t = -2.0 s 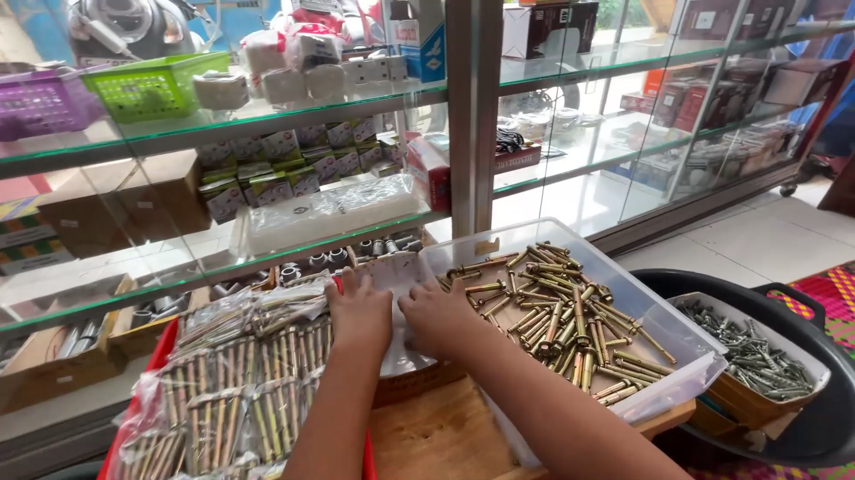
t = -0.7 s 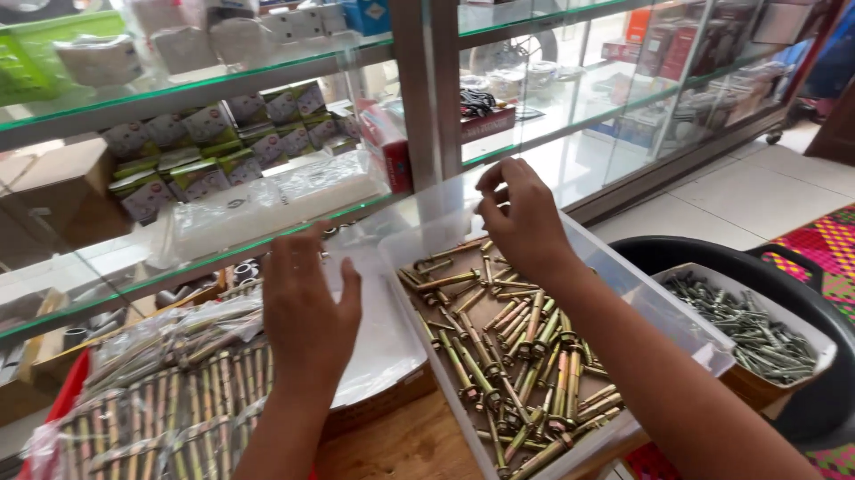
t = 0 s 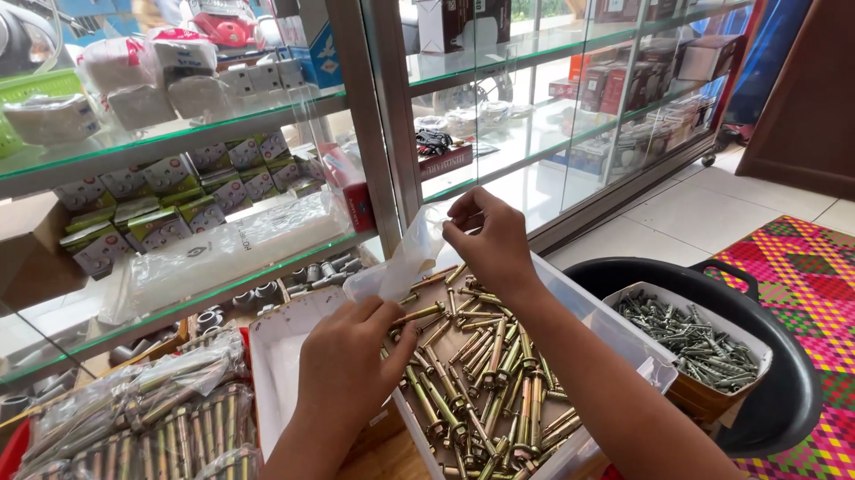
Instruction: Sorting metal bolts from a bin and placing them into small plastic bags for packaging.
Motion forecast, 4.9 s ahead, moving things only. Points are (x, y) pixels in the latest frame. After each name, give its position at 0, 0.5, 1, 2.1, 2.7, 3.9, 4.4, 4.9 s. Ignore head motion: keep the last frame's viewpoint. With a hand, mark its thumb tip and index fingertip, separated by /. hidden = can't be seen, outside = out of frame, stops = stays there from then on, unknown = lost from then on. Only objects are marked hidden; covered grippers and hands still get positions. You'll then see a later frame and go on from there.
small clear plastic bag: (407, 260) (421, 246) (406, 255) (413, 252) (403, 262) (411, 253) (425, 275) (423, 288)
left hand: (411, 326)/(399, 324) (410, 267)/(405, 263) (416, 274)/(414, 280) (423, 271)/(415, 278) (412, 280)/(405, 282) (405, 281)/(400, 280) stops
right hand: (444, 226)/(451, 222) (443, 227)/(453, 223) (428, 246)/(425, 240) (433, 257)/(437, 255) (424, 283)/(413, 275) (415, 276)/(419, 274) (464, 287)/(467, 290) (473, 323)/(461, 316)

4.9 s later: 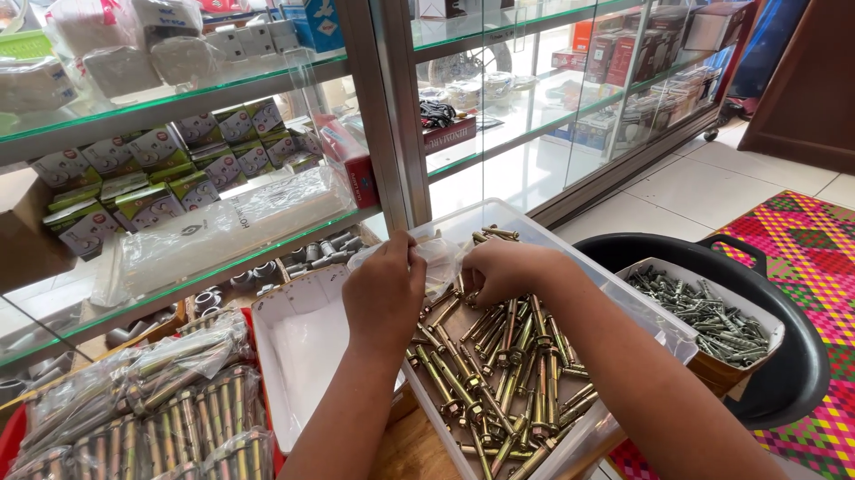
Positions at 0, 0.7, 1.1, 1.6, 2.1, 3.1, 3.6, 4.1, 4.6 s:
small clear plastic bag: (436, 264) (435, 262) (422, 254) (427, 252) (439, 264) (444, 264) (426, 252) (422, 256) (432, 241)
gold anchor bolt: hidden hidden hidden hidden hidden (458, 210) (432, 243) hidden hidden
left hand: (412, 254)/(411, 250) (423, 260)/(417, 251) (403, 246)/(400, 243) (402, 242)/(397, 244) (417, 257)/(413, 254) (423, 252)/(418, 248) (415, 237)/(413, 237) (405, 232)/(406, 231) (421, 239)/(408, 216)
right hand: (485, 300)/(472, 294) (471, 229)/(469, 213) (473, 253)/(476, 255) (506, 242)/(503, 250) (508, 239)/(499, 242) (456, 217)/(450, 176) (431, 242)/(428, 218) (437, 264)/(425, 257) (447, 215)/(437, 214)

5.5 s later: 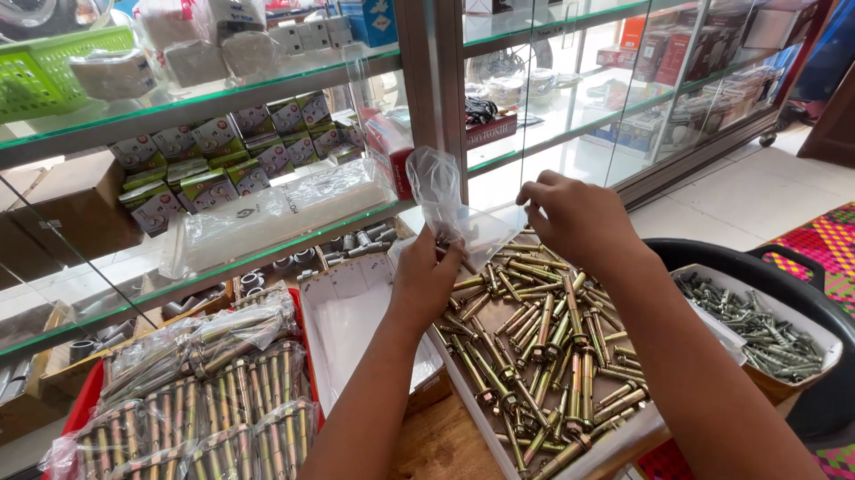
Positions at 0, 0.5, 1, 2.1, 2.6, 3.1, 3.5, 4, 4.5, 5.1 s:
small clear plastic bag: (448, 213) (450, 220) (445, 207) (488, 224) (484, 225) (477, 216) (484, 221) (495, 220) stops
gold anchor bolt: hidden hidden hidden hidden hidden hidden hidden (615, 336) (610, 322) (600, 324)
left hand: (457, 244)/(453, 239) (459, 252)/(453, 245) (461, 252)/(454, 247) (474, 258)/(460, 228) (472, 257)/(457, 228) (472, 257)/(461, 241) (476, 261)/(465, 236) (481, 265)/(463, 235) stops

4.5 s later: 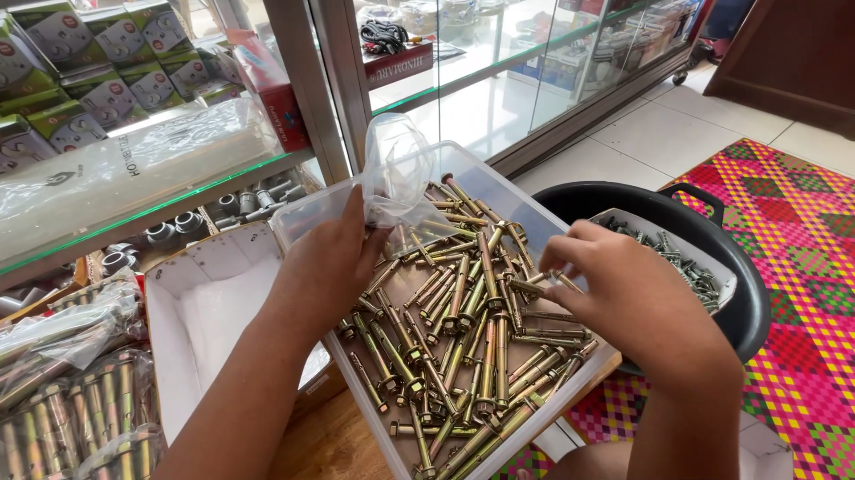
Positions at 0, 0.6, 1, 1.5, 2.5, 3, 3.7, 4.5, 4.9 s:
small clear plastic bag: (398, 176) (399, 175) (401, 176) (351, 162) (343, 163) (345, 164) (410, 232) (454, 265) (443, 250)
gold anchor bolt: hidden hidden hidden (367, 228) (363, 231) (364, 231) (391, 264) (408, 276) (416, 283)
gold anchor bolt: hidden hidden hidden hidden hidden hidden (434, 348) (452, 258) (429, 284)
left hand: (386, 232)/(364, 199) (385, 231)/(364, 206) (386, 228)/(371, 215) (366, 212)/(358, 192) (362, 209)/(356, 196) (363, 210)/(358, 198) (408, 249)/(385, 239) (439, 292)/(432, 267) (427, 272)/(422, 260)
right hand: (543, 299)/(544, 290) (561, 330)/(538, 327) (458, 445)/(447, 378) (463, 383)/(458, 379) (434, 406)/(411, 384) (432, 399)/(418, 388) (446, 350)/(441, 316) (466, 246)/(484, 235) (467, 261)/(468, 273)

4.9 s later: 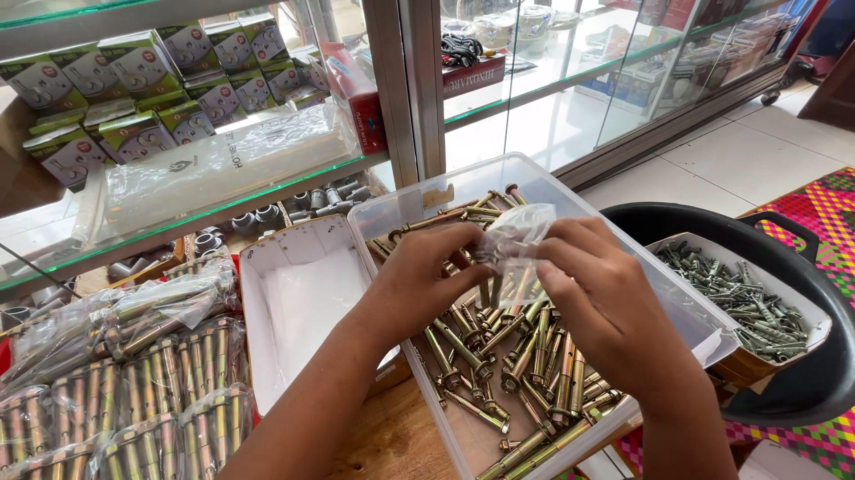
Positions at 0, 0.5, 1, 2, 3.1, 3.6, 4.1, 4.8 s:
small clear plastic bag: (513, 253) (523, 271) (449, 204) (528, 224) (496, 226) (443, 172) (444, 170) (452, 174)
gold anchor bolt: (482, 283) (514, 303) (493, 249) (503, 269) (475, 291) (462, 251) (459, 252) (454, 260)
gold anchor bolt: (497, 284) (514, 288) (506, 249) (502, 256) (483, 281) (459, 243) (455, 244) (452, 252)
gold anchor bolt: (600, 306) (600, 306) (600, 306) (600, 306) (600, 306) (600, 306) (600, 306) (575, 328)
left hand: (493, 274)/(490, 261) (515, 336)/(504, 283) (482, 254)/(490, 248) (504, 289)/(494, 251) (483, 252)/(484, 275) (448, 208)/(464, 212) (445, 206)/(463, 215) (444, 211)/(463, 221)
right hand: (540, 265)/(538, 277) (536, 254)/(519, 251) (561, 246)/(580, 186) (545, 254)/(538, 229) (502, 272)/(530, 261) (487, 408)/(497, 398) (492, 368)/(505, 370) (599, 355)/(592, 340)

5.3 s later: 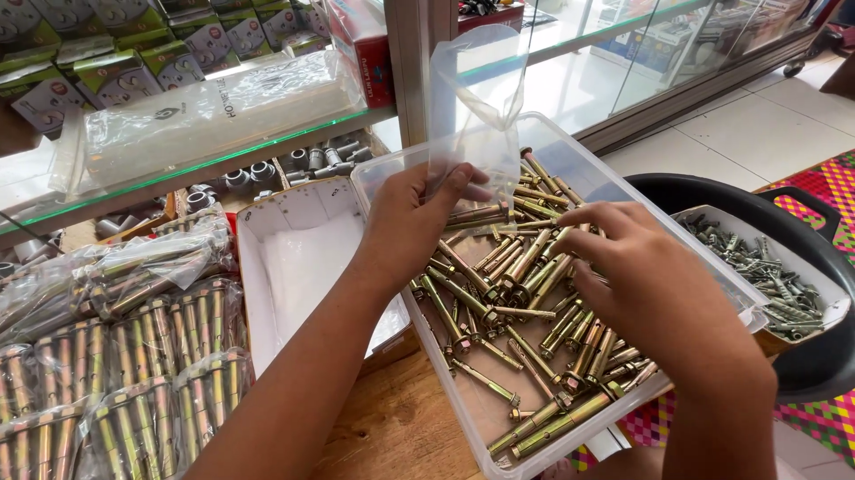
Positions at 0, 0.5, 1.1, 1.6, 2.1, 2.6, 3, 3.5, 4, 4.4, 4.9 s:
small clear plastic bag: (477, 127) (477, 125) (477, 125) (470, 128) (469, 132) (484, 178) (526, 212) (528, 221) (511, 232) (508, 242) (534, 202)
gold anchor bolt: (476, 221) (476, 223) (477, 225) (477, 225) (474, 223) (481, 242) (498, 256) (498, 272) (495, 279) (495, 280) hidden
gold anchor bolt: (474, 213) (474, 214) (474, 217) (474, 217) (471, 214) (481, 233) hidden hidden hidden hidden hidden
gold anchor bolt: hidden hidden hidden hidden hidden (564, 246) (666, 172) (566, 203) (498, 251) (492, 271) (507, 233)
left hand: (468, 168)/(485, 182) (468, 169)/(484, 185) (469, 167)/(486, 185) (468, 165)/(483, 186) (467, 166)/(482, 185) (480, 186)/(491, 194) (517, 222)/(517, 234) (527, 238)/(516, 240) (522, 233)/(507, 233) (519, 240)/(503, 234) (512, 249)/(511, 233)
right hand: (561, 281)/(551, 262) (528, 307)/(525, 286) (524, 320)/(518, 286) (538, 330)/(516, 308) (515, 328)/(517, 308) (599, 230)/(580, 215) (698, 176)/(709, 146) (568, 215)/(602, 191) (532, 244)/(520, 197) (539, 238)/(532, 232) (597, 202)/(606, 160)

